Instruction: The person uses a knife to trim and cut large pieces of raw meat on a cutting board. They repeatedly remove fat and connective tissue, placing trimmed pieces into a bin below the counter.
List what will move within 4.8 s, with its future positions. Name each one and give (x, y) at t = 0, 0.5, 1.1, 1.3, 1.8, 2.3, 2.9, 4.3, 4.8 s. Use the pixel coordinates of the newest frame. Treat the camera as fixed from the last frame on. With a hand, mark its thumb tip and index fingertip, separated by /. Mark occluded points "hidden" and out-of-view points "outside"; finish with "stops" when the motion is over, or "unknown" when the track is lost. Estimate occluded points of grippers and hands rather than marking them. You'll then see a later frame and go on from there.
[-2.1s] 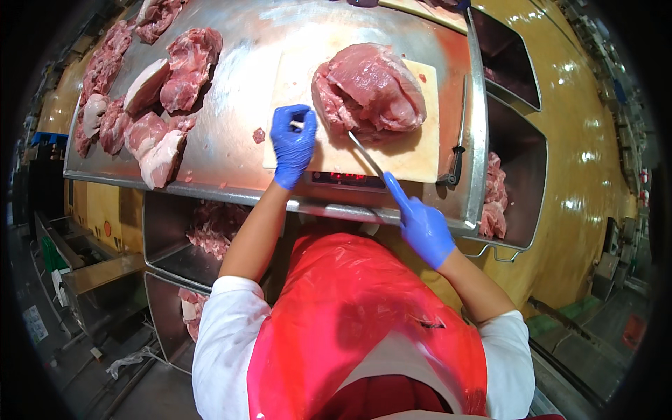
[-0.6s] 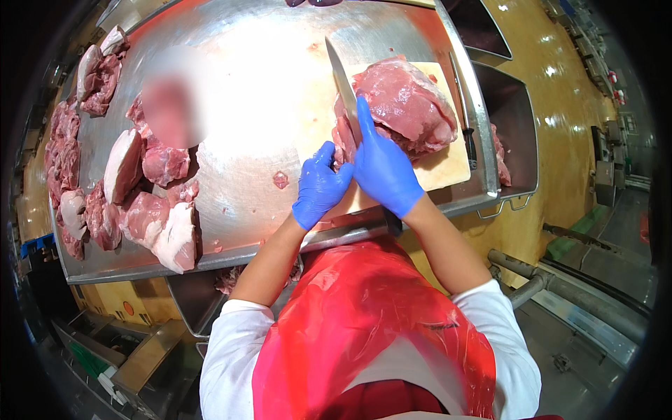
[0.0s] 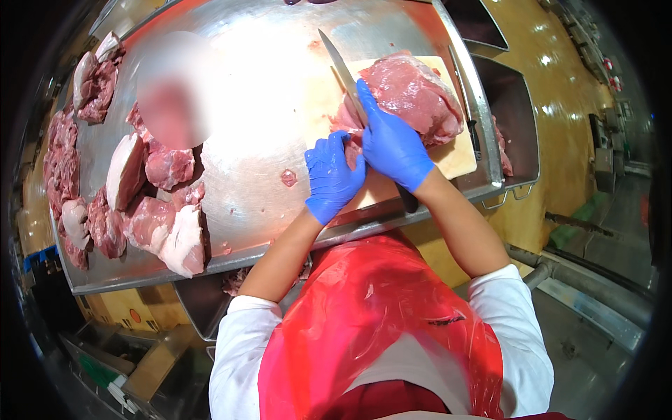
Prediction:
long butcher knife with black handle: (362, 113) (411, 171) (484, 76) (427, 74) (412, 136) (449, 159) (416, 142) (462, 149) (454, 175)
round lean chunk of meat: (410, 101) (410, 101) (410, 101) (398, 106) (422, 112) (415, 115) (409, 103) stops
thin flap of meat: (349, 131) (359, 143) hidden hidden hidden hidden hidden hidden hidden
left hand: (357, 158)/(349, 143) (344, 148)/(338, 142) (272, 238)/(246, 240) (366, 108)/(331, 93) (467, 66)/(433, 16) (438, 101)/(421, 63) (367, 142)/(355, 141) (388, 125)/(378, 115) (404, 154)/(405, 150)
right hand: (371, 133)/(363, 88) (448, 211)/(423, 175) (481, 84)/(469, 78) (434, 70)/(422, 70) (428, 153)/(422, 133) (478, 173)/(453, 152) (428, 153)/(415, 119) (460, 162)/(458, 143) (470, 189)/(461, 166)

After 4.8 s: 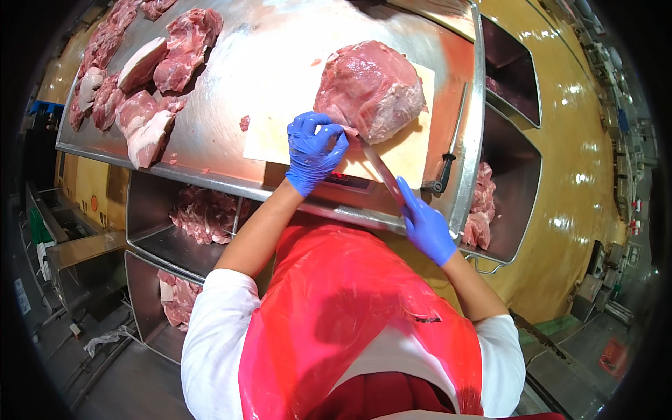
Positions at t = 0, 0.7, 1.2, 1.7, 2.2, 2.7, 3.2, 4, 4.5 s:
long butcher knife with black handle: (391, 184) (346, 103) (393, 191) (381, 182) (345, 132) (398, 198) (424, 192) (418, 148) (521, 234)
round lean chunk of meat: (371, 91) (371, 91) (371, 91) (371, 91) (371, 91) (371, 91) (371, 91) (376, 112) (500, 206)
long strip of meat trimming: (338, 124) (329, 121) (324, 127) (305, 120) (316, 125) (309, 137) (210, 143) hidden hidden
left hand: (341, 135)/(340, 129) (334, 139)/(324, 137) (307, 132)/(295, 132) (288, 120)/(282, 116) (317, 142)/(316, 132) (310, 129)/(309, 114) (182, 147)/(177, 138) (377, 81)/(380, 69) (486, 212)/(484, 182)
right hand: (406, 210)/(400, 176) (354, 140)/(362, 98) (416, 231)/(405, 189) (408, 229)/(390, 187) (375, 186)/(357, 142) (426, 237)/(411, 197) (418, 215)/(437, 181) (407, 158)/(410, 143) (518, 227)/(519, 223)

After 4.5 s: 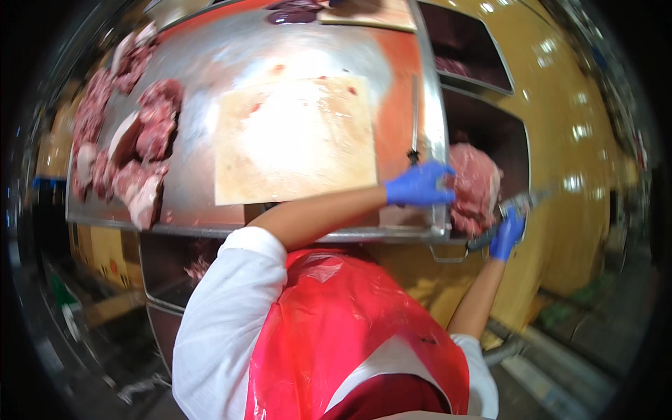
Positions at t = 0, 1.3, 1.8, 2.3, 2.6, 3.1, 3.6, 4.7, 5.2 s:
long butcher knife with black handle: (511, 211) (183, 134) (382, 110) (351, 102) (414, 115) (372, 99) (393, 121) (277, 137) (288, 145)
thick chunk of meat with white fat: (140, 191) (144, 172) (292, 120) (281, 114) (317, 127) (308, 137) (325, 132) (321, 129) (336, 130)
small sliver of meat: hidden hidden hidden hidden hidden (270, 183) hidden (210, 184) hidden
left hand: (451, 200)/(446, 170) (160, 175)/(160, 187) (324, 162)/(315, 161) (318, 149)/(320, 148) (357, 165)/(365, 157) (235, 155)/(230, 134) (321, 131)/(320, 103) (203, 187)/(208, 184) (353, 132)/(358, 82)
right hand: (505, 205)/(507, 200) (179, 136)/(177, 139) (376, 103)/(365, 97) (350, 105)/(331, 98) (409, 108)/(404, 98) (364, 103)/(363, 96) (385, 120)/(382, 116) (288, 163)/(285, 124) (289, 157)/(289, 150)

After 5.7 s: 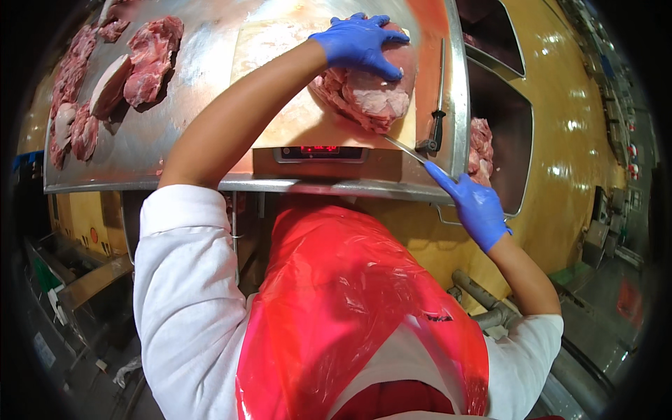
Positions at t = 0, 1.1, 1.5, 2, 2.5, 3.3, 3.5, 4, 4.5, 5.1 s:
long butcher knife with black handle: (420, 159) (435, 75) (405, 82) (399, 107) (384, 122) (324, 107) (373, 143) (393, 149) (457, 145) (348, 129)
thick chunk of meat with white fat: (368, 82) (376, 77) (345, 61) (357, 74) stops
small red meat trimming: hidden hidden hidden hidden (328, 118) (326, 126) (341, 135) (346, 131) (156, 210) hidden
left hand: (395, 70)/(404, 32) (233, 106)/(225, 90) (344, 21)/(357, 20) (209, 107)/(208, 97) (333, 122)/(326, 115) (323, 130)/(317, 128) (295, 117)/(288, 119) (347, 136)/(338, 136) (189, 223)/(187, 224) (276, 141)/(273, 142)
right hand: (463, 192)/(430, 165) (422, 78)/(424, 79) (392, 91)/(399, 92) (397, 140)/(403, 115) (391, 150)/(393, 121) (366, 149)/(338, 109) (405, 174)/(373, 139) (433, 178)/(403, 145) (457, 170)/(467, 136) (377, 153)/(354, 118)

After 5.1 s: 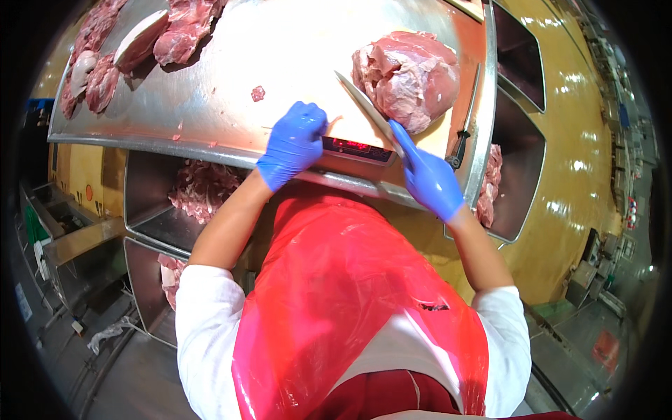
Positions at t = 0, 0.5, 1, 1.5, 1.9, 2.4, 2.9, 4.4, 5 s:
long butcher knife with black handle: (386, 131) (457, 145) (441, 102) (460, 32) (407, 115) (368, 151) (415, 158) (378, 123) (453, 165)
thick chunk of meat with white fat: (406, 80) (406, 80) (399, 79) (389, 76) stops
thin string of meat: (331, 124) (270, 130) hidden hidden hidden hidden hidden hidden hidden
pink meat trimming: hidden hidden hidden (325, 81) (326, 109) (338, 110) (188, 156) hidden hidden
small fatty meat scrap: hidden hidden hidden hidden hidden hidden hidden (342, 111) (403, 116)
left hand: (314, 128)/(311, 129) (282, 123)/(279, 108) (384, 57)/(383, 54) (344, 104)/(338, 82) (330, 121)/(326, 108) (333, 130)/(330, 120) (191, 167)/(191, 167) (346, 125)/(347, 124) (348, 129)/(345, 125)
right hand: (409, 160)/(396, 122) (442, 156)/(442, 151) (440, 90)/(435, 90) (453, 35)/(449, 30) (403, 143)/(405, 140) (385, 192)/(375, 143) (418, 183)/(429, 143) (407, 145)/(384, 108) (472, 187)/(464, 152)

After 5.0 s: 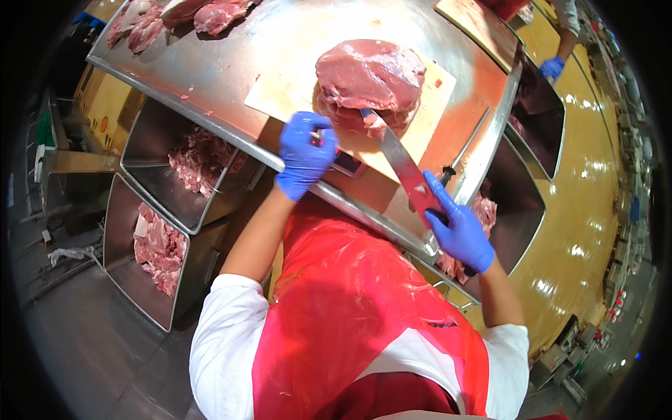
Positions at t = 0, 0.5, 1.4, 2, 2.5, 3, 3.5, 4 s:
long butcher knife with black handle: (416, 187) (359, 183) (243, 122) (419, 155) (516, 262) (449, 152) (398, 116) (286, 12)
thick chunk of meat with white fat: (370, 82) (370, 82) (370, 82) (371, 86) (507, 224) (492, 203) hidden hidden
long flat slab of red meat: (224, 14) (224, 14) (224, 14) (224, 14) (224, 14) (224, 14) (242, 0) (228, 34)
small fatty meat scrap: (375, 125) (312, 128) (174, 122) hidden hidden hidden hidden hidden
left hand: (318, 125)/(314, 119) (249, 131)/(226, 109) (167, 121)/(167, 113) (371, 51)/(380, 52) (501, 204)/(506, 174) (300, 115)/(321, 106) (238, 5)/outside (214, 55)/(205, 48)
right hand: (433, 217)/(431, 176) (371, 204)/(364, 164) (255, 138)/(249, 96) (418, 146)/(415, 143) (516, 257)/(513, 248) (441, 165)/(439, 164) (394, 122)/(396, 136) (282, 5)/(282, 16)

